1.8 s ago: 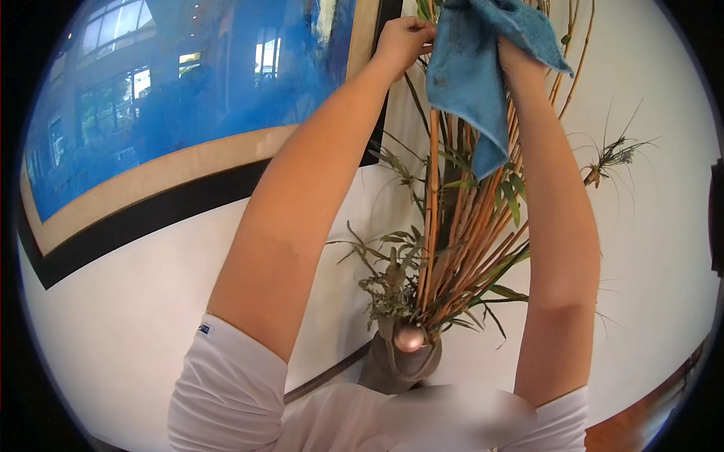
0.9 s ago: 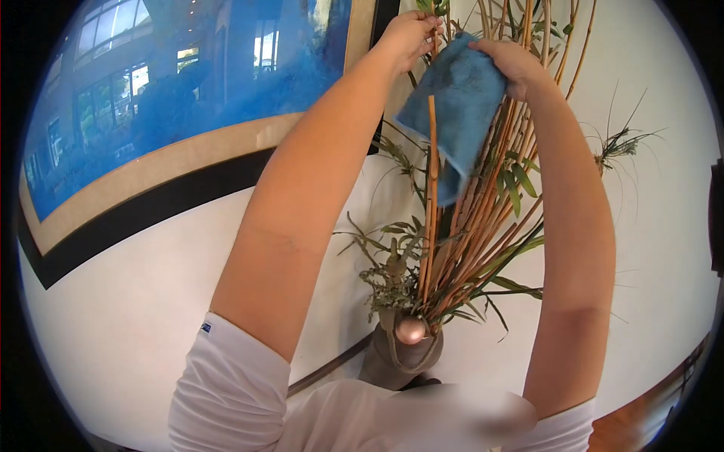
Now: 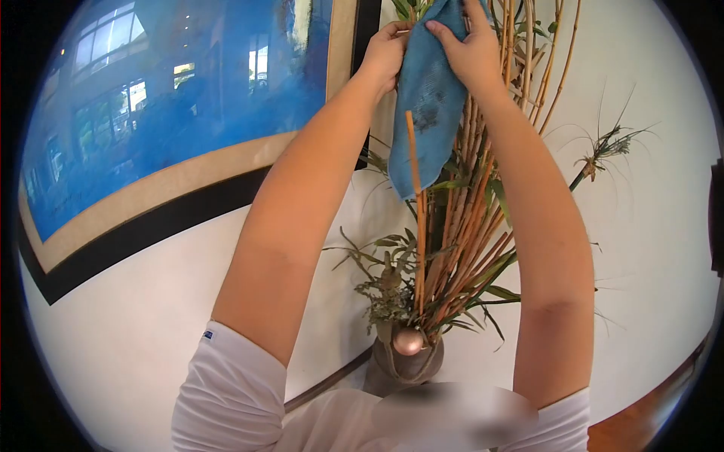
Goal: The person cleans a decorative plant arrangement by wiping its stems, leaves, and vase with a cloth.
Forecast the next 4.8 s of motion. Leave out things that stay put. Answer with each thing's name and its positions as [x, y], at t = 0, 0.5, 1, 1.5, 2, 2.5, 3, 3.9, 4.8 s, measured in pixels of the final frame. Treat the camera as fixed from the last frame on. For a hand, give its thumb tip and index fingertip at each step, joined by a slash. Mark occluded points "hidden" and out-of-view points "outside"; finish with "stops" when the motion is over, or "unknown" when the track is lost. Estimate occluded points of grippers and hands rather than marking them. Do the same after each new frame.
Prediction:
blue cleaning cloth: [430, 99] [438, 91] [428, 75] [430, 84] [423, 75] [451, 60] [443, 68] [428, 69] [592, 83]
left hand: [415, 31]/[419, 28] [412, 22]/[419, 22] [421, 23]/[425, 19] [426, 26]/[432, 25] [424, 27]/[426, 23] [426, 27]/[426, 26] [417, 25]/[421, 23] [415, 13]/[430, 15] outside
right hand: [431, 25]/outside [420, 11]/outside [425, 4]/outside [426, 17]/outside outside outside [433, 22]/outside outside outside/[631, 5]

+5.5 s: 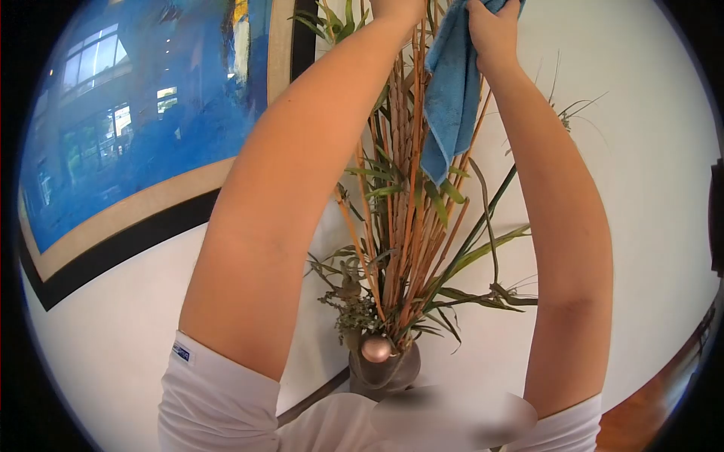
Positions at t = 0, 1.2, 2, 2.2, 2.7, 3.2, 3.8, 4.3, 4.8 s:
blue cleaning cloth: [452, 85] [435, 83] [486, 40] [534, 46] [527, 212] [511, 345] [514, 352] [430, 372] [480, 375]
left hand: outside outside outside outside [513, 171]/[517, 149] [507, 307]/[516, 292] [517, 352]/[518, 332] [423, 327]/[429, 321] [479, 359]/[487, 342]
right hand: [476, 4]/outside outside outside outside [599, 159]/[589, 122] [549, 337]/[574, 301] [530, 352]/[515, 332] [457, 375]/[441, 369] [483, 397]/[477, 376]

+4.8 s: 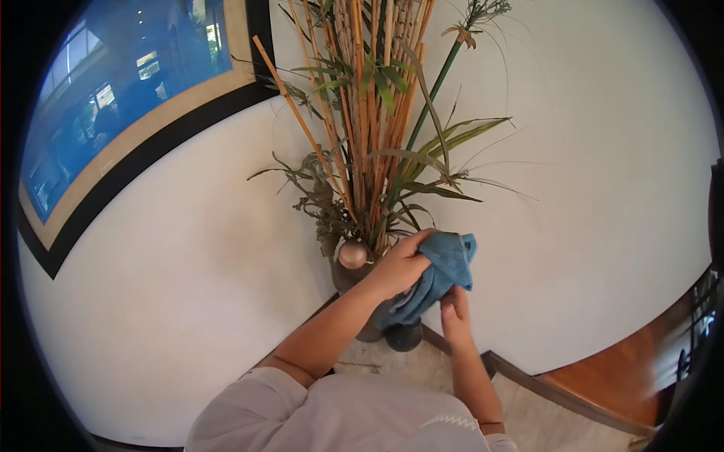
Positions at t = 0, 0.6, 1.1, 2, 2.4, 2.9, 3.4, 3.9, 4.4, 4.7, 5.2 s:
blue cleaning cloth: [439, 271] [372, 201] [378, 70] [416, 143] [416, 154] [433, 156] [429, 166] [417, 175] [381, 159] [364, 149] [337, 148]
left hand: [436, 252]/[446, 234] [367, 165]/[370, 155] [363, 51]/[362, 37] [449, 62]/[447, 41] [449, 76]/[445, 56] [456, 84]/[454, 37] [446, 100]/[448, 89] [407, 150]/[413, 139] [375, 140]/[381, 124] [349, 116]/[356, 101] [322, 121]/[324, 102]
right hand: [446, 300]/[441, 277] [411, 280]/[406, 273] [402, 109]/[427, 81] [452, 41]/[458, 46] [454, 39]/[466, 39] [482, 57]/[486, 55] [475, 47]/[482, 51] [466, 44]/[476, 52] [454, 42]/[460, 44] [452, 39]/[457, 39] [452, 76]/[456, 75]

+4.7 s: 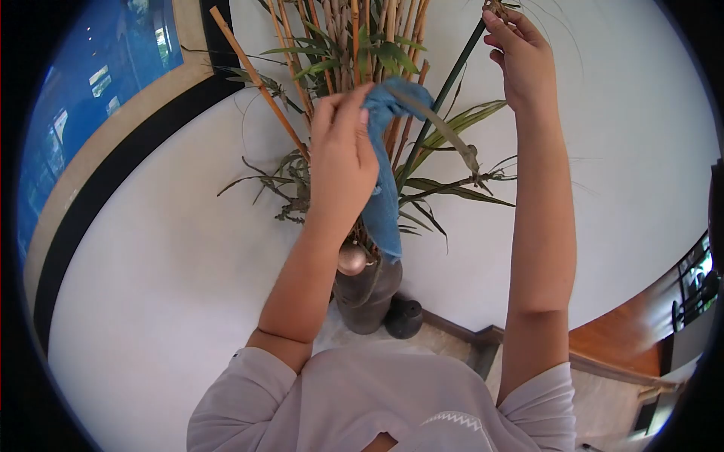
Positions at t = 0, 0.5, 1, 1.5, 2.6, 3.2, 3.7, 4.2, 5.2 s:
blue cleaning cloth: [385, 153] [352, 157] [404, 255] [460, 288] [387, 250] [371, 259] [381, 269] [402, 256] [418, 260]
left hand: [361, 109]/[367, 88] [325, 119]/[325, 91] [408, 234]/[421, 223] [430, 255]/[442, 215] [375, 241]/[388, 224] [360, 224]/[367, 204] [377, 215]/[386, 217] [343, 159]/[350, 157] [369, 186]/[365, 163]
right hand: [486, 12]/[488, 12] [516, 62]/[511, 60] [402, 260]/[430, 230] [488, 275]/[488, 253] [396, 222]/[404, 199] [375, 232]/[375, 214] [379, 246]/[374, 230] [416, 237]/[416, 223] [433, 242]/[435, 225]

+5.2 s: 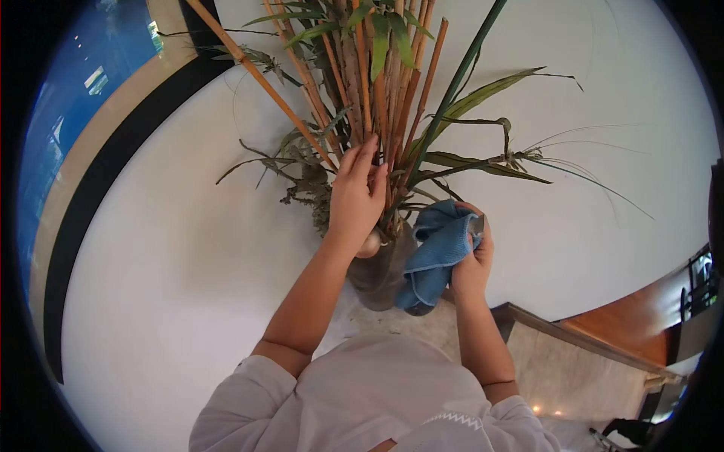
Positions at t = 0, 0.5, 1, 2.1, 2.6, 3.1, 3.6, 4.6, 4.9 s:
blue cleaning cloth: [439, 249] [462, 226] [435, 216] [449, 255] [446, 275] [460, 196] [444, 188] [563, 275] [544, 254]
left hand: [382, 165]/[376, 139] [426, 191]/[433, 173] [412, 195]/[414, 164] [446, 238]/[446, 226] [433, 199]/[433, 189] [419, 195]/[445, 172] [428, 186]/[441, 160] [466, 183]/[467, 166] [486, 172]/[489, 136]
right hand: [456, 229]/[458, 209] [467, 206]/[489, 178] [432, 186]/[440, 174] [466, 244]/[505, 214] [483, 241]/[473, 227] [474, 186]/[469, 179] [436, 187]/[441, 179] [638, 259]/[619, 227] [573, 248]/[570, 234]

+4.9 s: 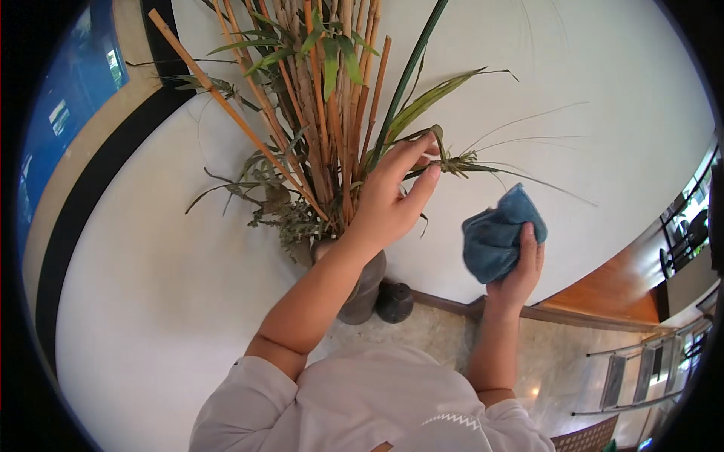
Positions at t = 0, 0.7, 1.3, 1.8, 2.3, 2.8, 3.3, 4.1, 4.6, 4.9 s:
blue cleaning cloth: [501, 235] [436, 250] [464, 246] [465, 240] [436, 241] [356, 254] [340, 260] [363, 238] [351, 239] [357, 234]
long narrow green leaf: [429, 130] [436, 119] [452, 110] [472, 102] [417, 100] [377, 184] [371, 205] [375, 195] [347, 169] [374, 207]
left hand: [434, 169]/[433, 137] [452, 150]/[459, 133] [497, 153]/[482, 139] [486, 117]/[484, 125] [384, 150]/[402, 149] [336, 229]/[336, 228] [321, 239]/[320, 229] [319, 239]/[315, 237] [308, 230]/[295, 238] [309, 246]/[289, 252]
right hand: [527, 225]/[523, 213] [461, 232]/[449, 222] [495, 215]/[487, 206] [478, 217]/[473, 215] [443, 225]/[435, 217] [370, 214]/[350, 206] [347, 229]/[336, 214] [382, 193]/[371, 182] [356, 254]/[351, 224] [352, 248]/[333, 225]

